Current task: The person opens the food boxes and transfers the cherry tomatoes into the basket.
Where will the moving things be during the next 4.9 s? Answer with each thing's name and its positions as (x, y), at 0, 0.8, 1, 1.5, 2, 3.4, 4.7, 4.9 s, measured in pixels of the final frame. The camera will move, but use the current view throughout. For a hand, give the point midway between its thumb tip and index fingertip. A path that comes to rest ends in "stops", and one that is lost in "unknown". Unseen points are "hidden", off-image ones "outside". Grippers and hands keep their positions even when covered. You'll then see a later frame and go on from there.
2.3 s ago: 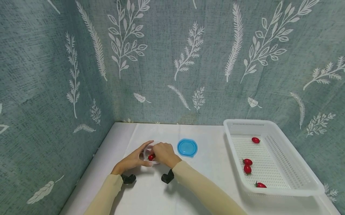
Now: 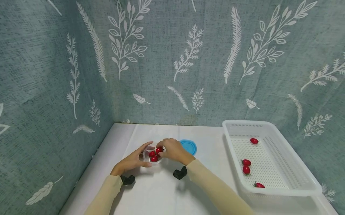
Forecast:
red cherry tomato: (159, 150) (168, 145) (173, 143) (184, 141) (199, 140) (242, 148) (241, 166) (241, 166)
right hand: (153, 151) (162, 146) (167, 144) (178, 142) (193, 142) (236, 149) (226, 144) (218, 144)

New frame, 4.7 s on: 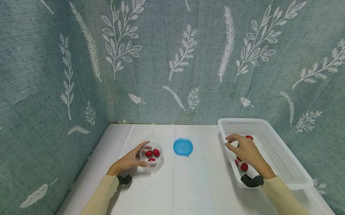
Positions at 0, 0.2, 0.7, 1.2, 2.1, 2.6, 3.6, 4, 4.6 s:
right hand: (221, 142) (214, 142) (193, 143) (178, 144) (152, 152) (150, 155) (149, 158) (150, 158) (148, 155)

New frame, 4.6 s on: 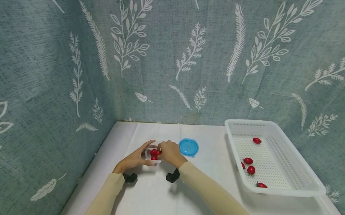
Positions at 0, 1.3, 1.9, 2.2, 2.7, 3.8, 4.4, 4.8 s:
red cherry tomato: (158, 152) (174, 143) (189, 141) (198, 139) (216, 142) (249, 156) (267, 163) (263, 171)
right hand: (153, 154) (168, 144) (183, 141) (193, 140) (209, 143) (242, 155) (261, 161) (264, 160)

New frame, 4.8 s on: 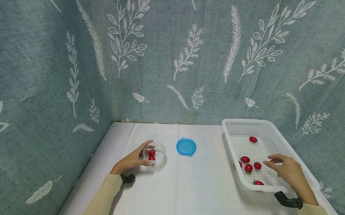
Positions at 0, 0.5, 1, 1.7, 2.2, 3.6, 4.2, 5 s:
right hand: (260, 159) (246, 149) (222, 142) (194, 142) (176, 143) (149, 150) (147, 151) (148, 153)

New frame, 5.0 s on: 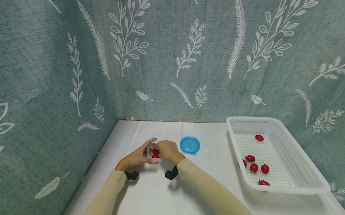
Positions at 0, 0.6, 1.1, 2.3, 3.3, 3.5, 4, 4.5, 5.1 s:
red cherry tomato: (156, 152) (158, 151) (158, 151) (170, 143) (198, 141) (205, 140) (224, 142) (242, 147) (262, 156)
right hand: (151, 151) (155, 152) (152, 152) (164, 144) (192, 141) (198, 141) (217, 142) (235, 147) (255, 156)

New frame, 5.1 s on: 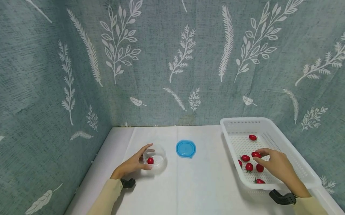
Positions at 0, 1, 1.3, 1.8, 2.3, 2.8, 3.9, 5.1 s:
red cherry tomato: (256, 155) (256, 166) stops
right hand: (249, 155) (245, 149) (237, 146) (222, 144) (201, 143) (183, 144) (146, 159) (146, 160)

